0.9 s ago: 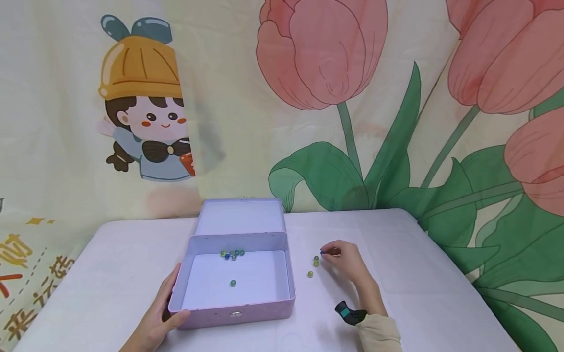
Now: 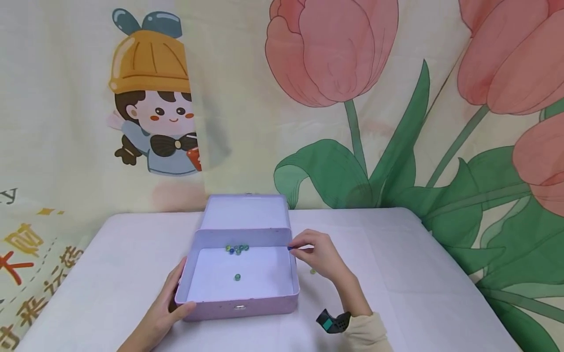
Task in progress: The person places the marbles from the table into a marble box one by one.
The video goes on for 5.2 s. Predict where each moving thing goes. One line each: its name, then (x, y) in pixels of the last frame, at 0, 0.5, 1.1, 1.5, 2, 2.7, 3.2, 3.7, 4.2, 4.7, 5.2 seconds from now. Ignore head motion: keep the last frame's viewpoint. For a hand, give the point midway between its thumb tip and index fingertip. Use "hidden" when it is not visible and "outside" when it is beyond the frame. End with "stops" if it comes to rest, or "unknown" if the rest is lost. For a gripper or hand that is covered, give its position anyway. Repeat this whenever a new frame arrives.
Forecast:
dark blue marble: (289, 247) (262, 252) (253, 253) (246, 253) (238, 254) stops
gray-green glass marble: (320, 255) (320, 255) (320, 255) (320, 255) (320, 255) (318, 254) (319, 256) (322, 256) (322, 252) (307, 249) (282, 252)
right hand: (275, 247) (253, 249) (253, 255) (256, 256) (281, 236) (304, 254) (305, 256) (307, 257) (306, 254) (291, 251) (267, 256)

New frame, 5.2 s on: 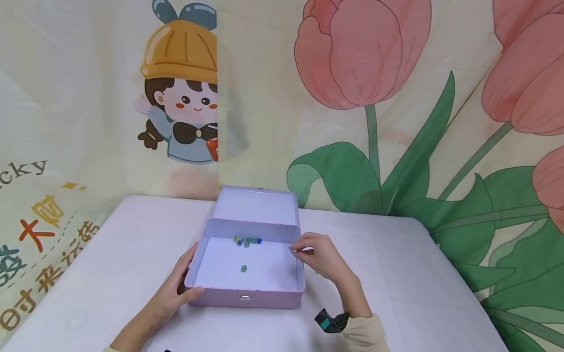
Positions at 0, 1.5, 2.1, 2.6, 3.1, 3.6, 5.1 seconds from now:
gray-green glass marble: (292, 248) (262, 249) hidden hidden hidden hidden hidden
yellow-green glass marble: (326, 268) (326, 268) (325, 271) (323, 272) (320, 266) (300, 248) hidden
right hand: (277, 251) (262, 239) (308, 269) (308, 270) (304, 264) (285, 247) (247, 251)

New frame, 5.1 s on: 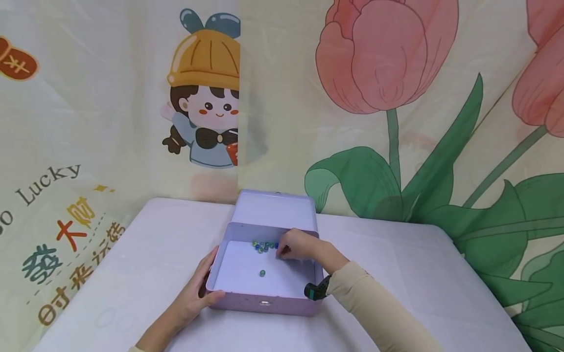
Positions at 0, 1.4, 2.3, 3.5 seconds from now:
yellow-green glass marble: hidden (336, 276) (331, 252) hidden
right hand: (265, 255) (319, 275) (313, 253) unknown

